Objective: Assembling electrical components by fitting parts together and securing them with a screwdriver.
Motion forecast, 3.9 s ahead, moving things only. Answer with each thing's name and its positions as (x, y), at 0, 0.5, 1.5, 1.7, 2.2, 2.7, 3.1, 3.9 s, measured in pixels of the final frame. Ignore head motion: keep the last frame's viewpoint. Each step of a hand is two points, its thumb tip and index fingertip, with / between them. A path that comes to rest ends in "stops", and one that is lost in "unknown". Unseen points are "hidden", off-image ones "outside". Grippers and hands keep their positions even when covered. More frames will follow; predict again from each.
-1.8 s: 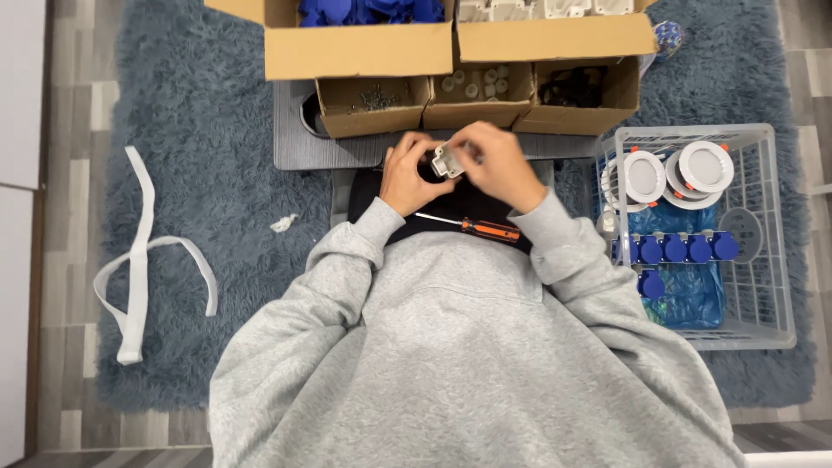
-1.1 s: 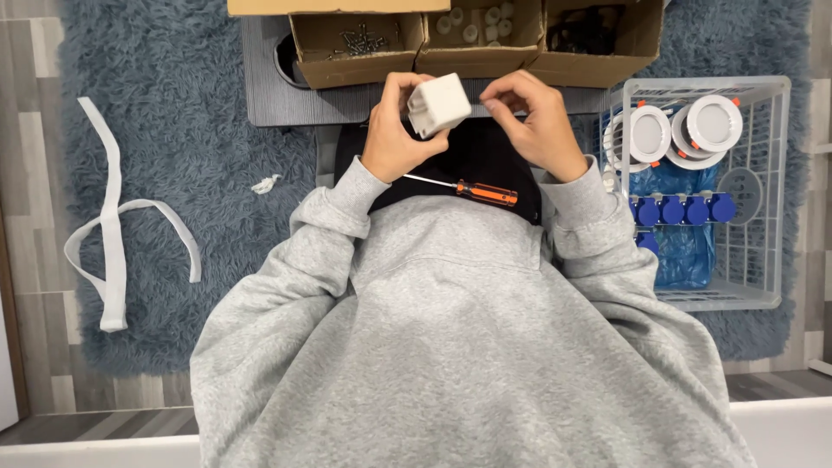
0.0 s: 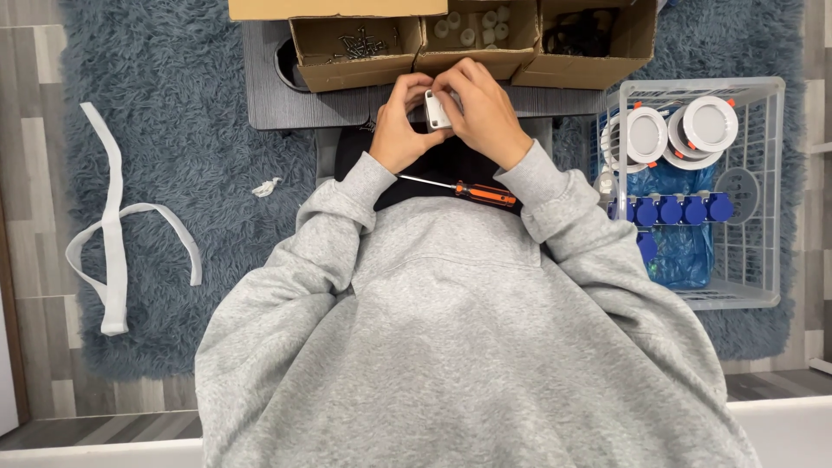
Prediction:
white plastic socket housing: (439, 110) (440, 113) (441, 111) (441, 110) (440, 106) (432, 116) (420, 134) (439, 139)
left hand: (447, 134)/(429, 81) (453, 138)/(430, 85) (453, 136)/(430, 84) (445, 136)/(426, 85) (447, 134)/(426, 82) (442, 142)/(438, 88) (412, 124)/(417, 102) (428, 164)/(422, 104)
right hand: (443, 96)/(439, 91) (441, 99)/(440, 94) (444, 96)/(440, 91) (451, 97)/(445, 92) (458, 121)/(455, 117) (484, 106)/(481, 100) (484, 105)/(478, 101) (455, 163)/(452, 107)

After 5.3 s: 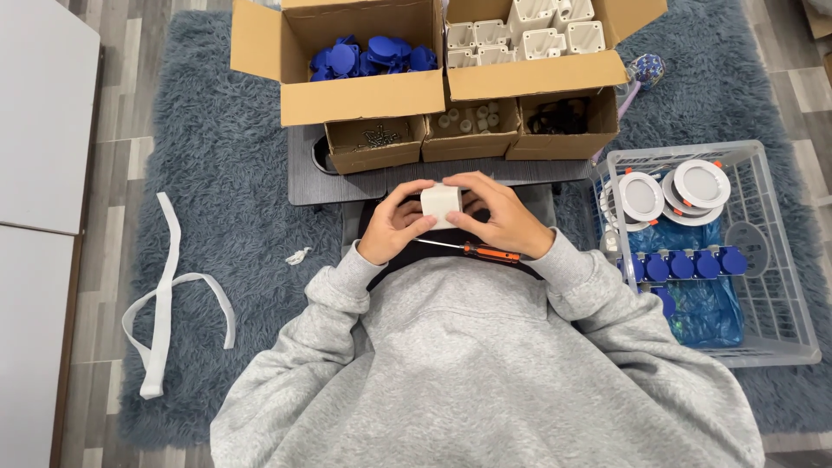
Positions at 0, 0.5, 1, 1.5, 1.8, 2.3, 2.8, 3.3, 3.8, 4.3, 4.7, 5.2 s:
white plastic socket housing: (441, 205) (440, 198) (438, 202) (436, 204) (437, 202) (436, 202) (436, 203) (436, 203) (436, 203) (434, 199) (437, 189) (446, 124)
left hand: (433, 217)/(430, 178) (433, 218)/(425, 173) (426, 208)/(429, 175) (433, 212)/(431, 178) (423, 199)/(429, 174) (427, 205)/(430, 175) (421, 200)/(427, 175) (430, 209)/(426, 172) (416, 197)/(429, 177) (444, 227)/(427, 173) (433, 211)/(431, 183) (443, 229)/(442, 211)
right hand: (450, 217)/(445, 179) (451, 220)/(449, 168) (446, 225)/(439, 175) (444, 227)/(437, 175) (445, 223)/(437, 180) (447, 220)/(442, 176) (445, 220)/(438, 180) (444, 222)/(438, 179) (445, 221)/(437, 180) (445, 220)/(441, 173) (443, 196)/(439, 159) unknown

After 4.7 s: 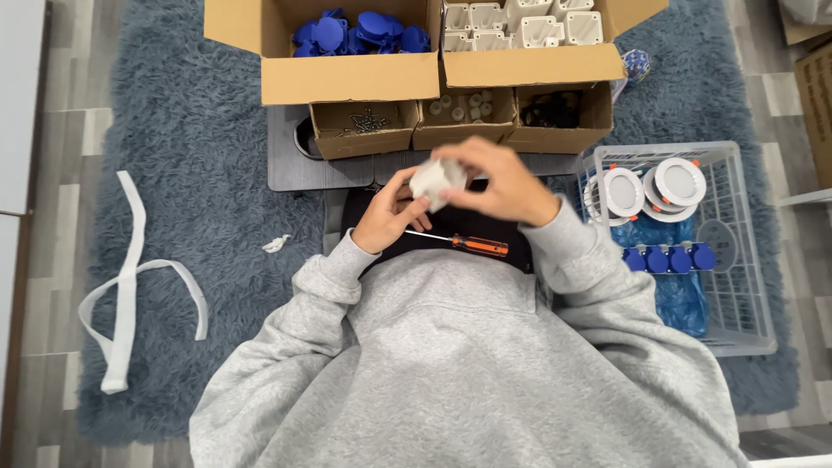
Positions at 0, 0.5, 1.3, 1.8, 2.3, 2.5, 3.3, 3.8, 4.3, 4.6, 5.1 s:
white plastic socket housing: (435, 182) (452, 107) outside stops
white socket with blue cap: (640, 292) (640, 292) (640, 292) (640, 292) (623, 284) (625, 284) (438, 169) (407, 152) stops
left hand: (427, 202)/(425, 172) (435, 220)/(434, 201) (437, 227)/(434, 215) (438, 227)/(435, 212) (441, 227)/(440, 213) (441, 230)/(441, 215) (432, 194)/(424, 147) (407, 168)/(401, 134) (401, 149)/(410, 132) (407, 147)/(409, 137) (406, 147)/(411, 123)

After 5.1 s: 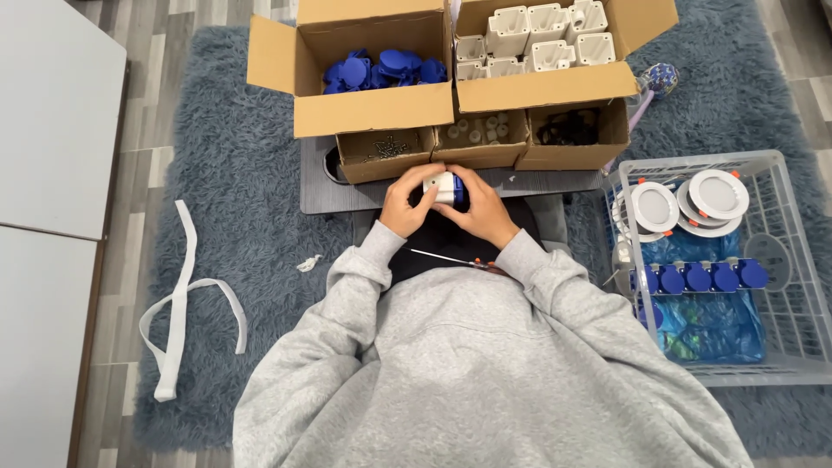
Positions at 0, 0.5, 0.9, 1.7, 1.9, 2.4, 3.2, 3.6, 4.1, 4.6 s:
orange-handled screwdriver: (477, 264) (477, 264) (477, 264) (477, 264) (477, 264) (477, 264) (467, 263) (472, 266) (507, 235) (461, 256)
white socket with blue cap: (443, 189) (442, 189) (442, 190) (440, 190) (441, 191) (447, 195) (437, 191) (437, 194) (431, 195) (422, 193)
left hand: (438, 186)/(442, 165) (450, 188)/(428, 181) (439, 188)/(439, 178) (435, 184)/(440, 172) (438, 182)/(437, 174) (478, 142)/(468, 144) (452, 201)/(450, 181) (452, 202)/(451, 182) (448, 204)/(445, 185) (313, 177)/(322, 138)
right hand: (435, 207)/(446, 167) (435, 208)/(446, 169) (434, 208)/(445, 169) (435, 207)/(445, 170) (435, 208)/(443, 170) (433, 208)/(446, 177) (479, 260)/(479, 251) (491, 279)/(483, 259) (542, 234)/(539, 223) (484, 273)/(481, 258)

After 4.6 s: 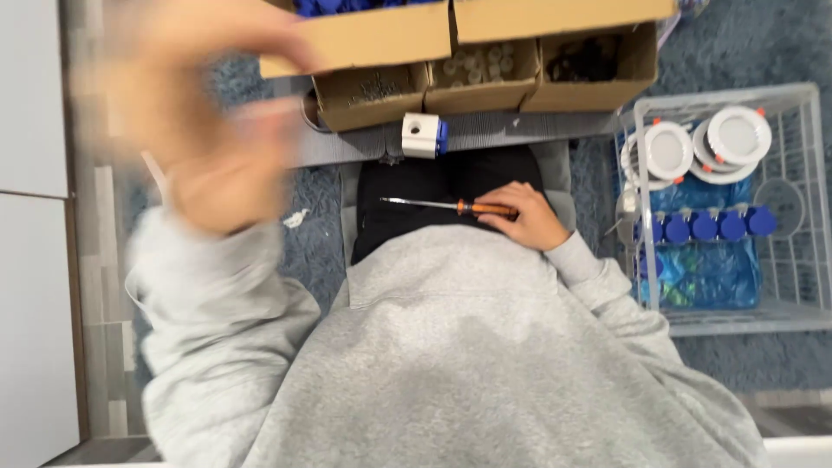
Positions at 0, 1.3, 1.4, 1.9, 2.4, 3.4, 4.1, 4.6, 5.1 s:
orange-handled screwdriver: (462, 207) (532, 154) (530, 153) (527, 151) (530, 152) stops
left hand: (280, 107)/(288, 50) (432, 139)/(438, 103) (431, 140)/(437, 104) (430, 137)/(436, 103) (435, 139)/(443, 103) stops
right hand: (481, 220)/(478, 203) (566, 159)/(564, 151) (565, 156)/(561, 149) (550, 167)/(558, 150) (553, 161)/(558, 139) (554, 155)/(560, 134) (564, 137)/(553, 138) (568, 135)/(555, 134) (573, 130)/(557, 131)

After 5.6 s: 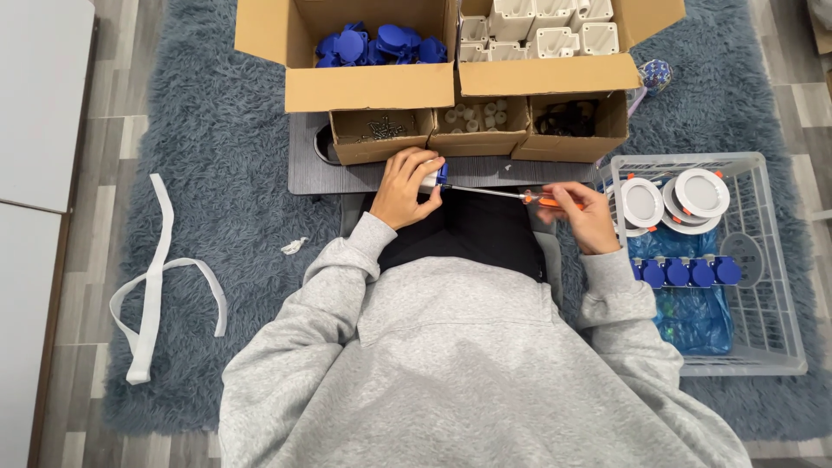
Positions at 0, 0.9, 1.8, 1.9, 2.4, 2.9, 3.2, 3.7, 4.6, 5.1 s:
left hand: (439, 185)/(445, 158) (421, 132)/(410, 131) (426, 195)/(438, 159) (425, 197)/(439, 167) (442, 198)/(443, 173) (444, 189)/(441, 178) (445, 190)/(441, 180) (444, 188)/(446, 172) stops
right hand: (557, 188)/(548, 185) (578, 195)/(567, 190) (584, 187)/(573, 180) (582, 188)/(571, 182) (571, 192)/(561, 186) (565, 190)/(552, 191) (550, 202)/(549, 191) (556, 191)/(545, 196) (542, 208)/(543, 193) (545, 204)/(546, 191)

